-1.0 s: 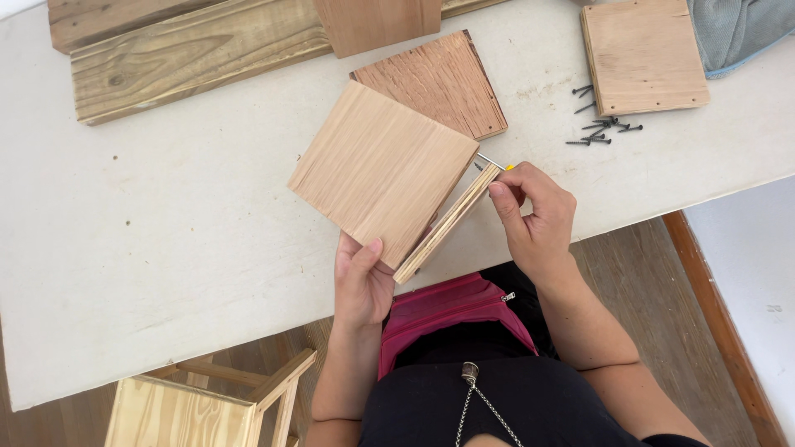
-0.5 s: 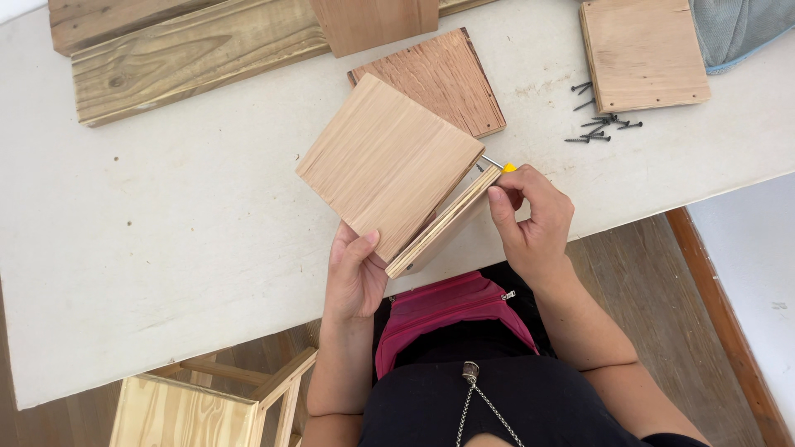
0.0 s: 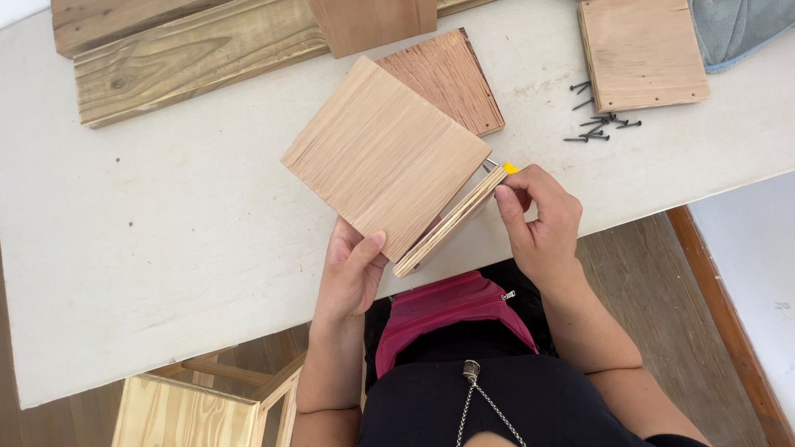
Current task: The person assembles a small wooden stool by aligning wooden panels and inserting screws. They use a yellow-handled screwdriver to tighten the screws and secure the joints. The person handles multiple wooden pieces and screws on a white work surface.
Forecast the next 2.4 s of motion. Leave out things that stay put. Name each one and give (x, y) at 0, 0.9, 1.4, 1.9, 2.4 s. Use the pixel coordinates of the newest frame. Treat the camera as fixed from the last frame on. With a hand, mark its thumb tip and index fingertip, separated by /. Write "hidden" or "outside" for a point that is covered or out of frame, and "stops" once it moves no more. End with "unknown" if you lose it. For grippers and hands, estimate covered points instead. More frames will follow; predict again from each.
right hand: (497, 182)/(496, 195) (486, 186)/(499, 176) (495, 182)/(500, 180) (488, 188)/(502, 171) (488, 181)/(505, 175)

